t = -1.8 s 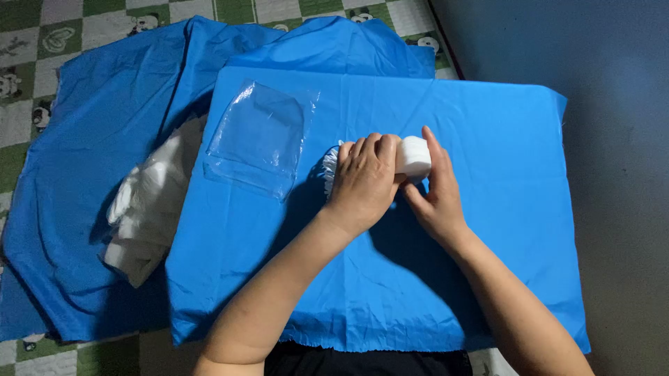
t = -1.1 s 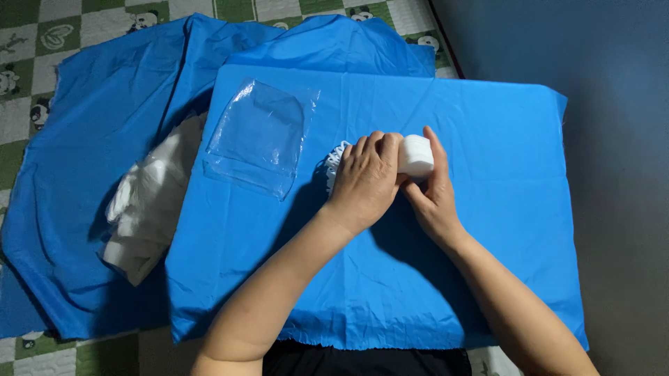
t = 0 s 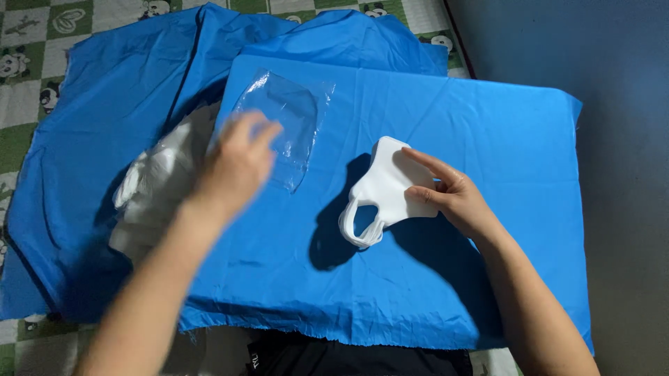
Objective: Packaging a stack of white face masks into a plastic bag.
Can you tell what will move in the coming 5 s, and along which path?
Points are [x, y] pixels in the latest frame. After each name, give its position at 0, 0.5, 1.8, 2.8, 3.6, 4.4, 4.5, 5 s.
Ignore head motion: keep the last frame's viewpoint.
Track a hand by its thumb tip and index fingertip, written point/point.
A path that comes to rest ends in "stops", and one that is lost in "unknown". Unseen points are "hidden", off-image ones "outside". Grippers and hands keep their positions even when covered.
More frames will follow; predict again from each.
stack of white face masks: [389, 188] [387, 191] [385, 181] [379, 172] [379, 159] [386, 130] [385, 119] [380, 104]
clear plastic bag: [280, 125] [314, 119] [394, 108] [375, 117] [381, 113] [386, 117] [381, 114] [380, 110]
left hand: [272, 151]/[281, 127] [294, 128]/[297, 128] [368, 141]/[373, 128] [370, 161]/[360, 143] [362, 144]/[356, 147] [347, 161]/[343, 122] [357, 168]/[342, 117] [358, 170]/[362, 117]
right hand: [409, 193]/[411, 151] [412, 195]/[408, 161] [413, 177]/[409, 160] [390, 211]/[401, 149] [413, 163]/[380, 141] [400, 143]/[365, 118] [395, 136]/[363, 109] [375, 140]/[358, 90]

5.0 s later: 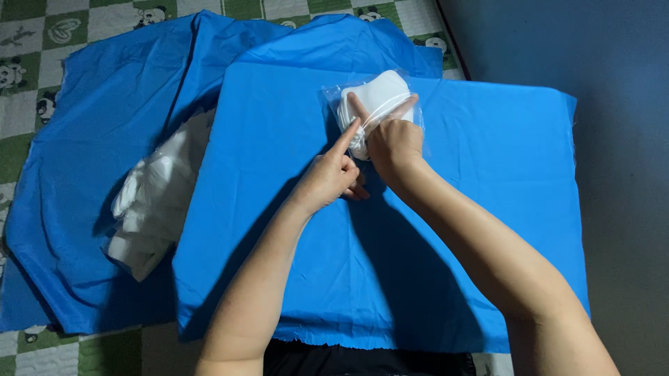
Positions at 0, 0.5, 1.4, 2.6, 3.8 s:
stack of white face masks: [376, 107] [373, 108] [375, 115] [387, 124] [388, 121]
clear plastic bag: [374, 113] [373, 114] [369, 117] [379, 126] [383, 125]
left hand: [354, 173]/[358, 120] [354, 180]/[364, 127] [353, 166]/[354, 127] [368, 170]/[364, 122] [358, 147]/[347, 142]
right hand: [372, 142]/[354, 94] [375, 141]/[349, 104] [395, 160]/[389, 127] [414, 186]/[400, 155] [416, 146]/[422, 145]

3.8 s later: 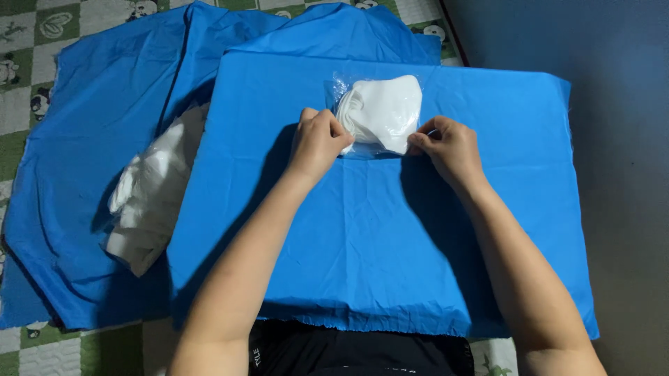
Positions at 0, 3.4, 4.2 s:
stack of white face masks: [382, 113] [153, 181] [153, 181]
clear plastic bag: [376, 117] [153, 183] [153, 183]
stack of white face masks: hidden [32, 355] [409, 105]
clear plastic bag: hidden [36, 353] [409, 106]
left hand: [351, 140]/[340, 136] [13, 315]/[8, 294] [393, 143]/[381, 110]
right hand: [409, 137]/[415, 136] [421, 144]/[415, 135] [457, 145]/[430, 124]

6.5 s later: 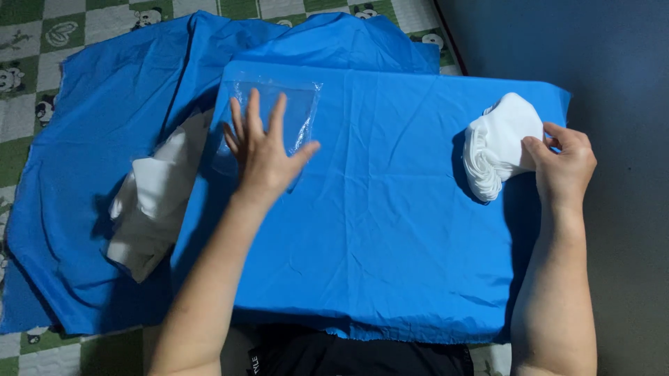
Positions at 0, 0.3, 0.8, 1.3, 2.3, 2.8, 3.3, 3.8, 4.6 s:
single white face mask: hidden hidden [518, 126] [520, 130] [407, 152] [395, 157] stops
single white face mask: hidden hidden hidden hidden hidden hidden [518, 130] [522, 129] [405, 152]
left hand: [313, 143]/[280, 95] [302, 153]/[287, 108] [300, 138]/[273, 99] [326, 176]/[324, 154] [350, 155]/[353, 137] [345, 160]/[350, 142] [353, 146]/[356, 134] [353, 147]/[357, 136] [353, 157]/[356, 131]
right hand: [529, 140]/[545, 124] [536, 139]/[549, 121] [539, 140]/[553, 121] [553, 139]/[557, 133] [440, 160]/[442, 130] [426, 169]/[417, 157] [533, 147]/[569, 123] [532, 147]/[557, 129] [435, 166]/[442, 131]

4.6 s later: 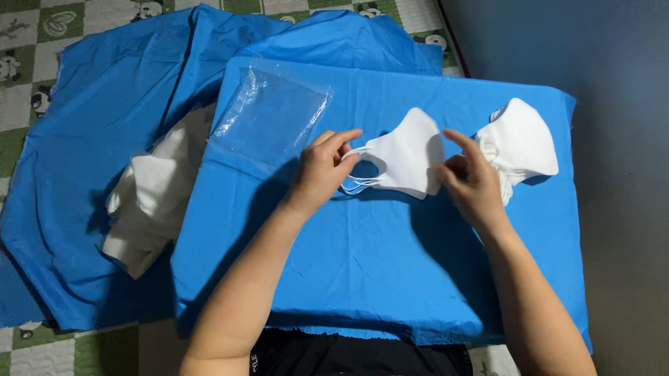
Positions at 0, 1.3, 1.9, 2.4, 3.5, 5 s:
single white face mask: hidden [520, 131] [521, 131] [522, 130] [402, 158] [404, 161]
left hand: [355, 157]/[360, 131] [363, 150]/[360, 135] [364, 153]/[363, 138] [364, 154]/[363, 137] [350, 170]/[356, 143] [365, 150]/[362, 132]
right hand: [436, 167]/[445, 133] [515, 154]/[562, 129] [515, 156]/[561, 130] [518, 155]/[559, 128] [430, 164]/[426, 149] [516, 156]/[553, 130]

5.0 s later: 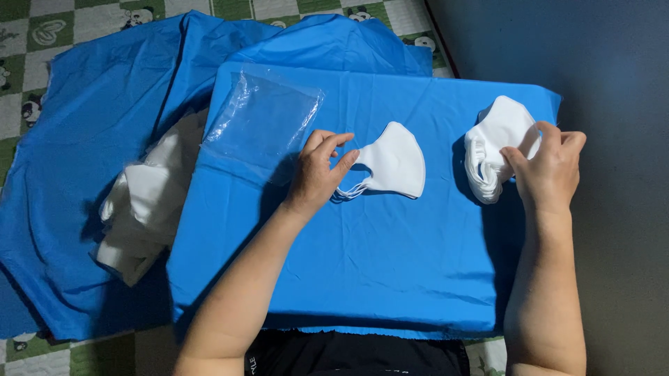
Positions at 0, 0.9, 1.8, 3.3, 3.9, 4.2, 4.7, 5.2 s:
single white face mask: [508, 128] [510, 128] [414, 147] [394, 163] [394, 163] [394, 163] hidden hidden
single white face mask: hidden hidden hidden [508, 132] [508, 129] [509, 131] [414, 150] [394, 160]
left hand: [356, 152]/[352, 134] [356, 153]/[352, 134] [378, 176]/[369, 122] [348, 152]/[347, 134] [346, 152]/[346, 133] [347, 151]/[345, 131] [375, 169]/[356, 112] [347, 175]/[350, 152]
right hand: [505, 153]/[540, 127] [507, 153]/[546, 123] [447, 159]/[453, 143] [515, 153]/[535, 145] [511, 153]/[547, 122] [524, 148]/[540, 126] [451, 159]/[454, 136] [426, 168]/[418, 147]

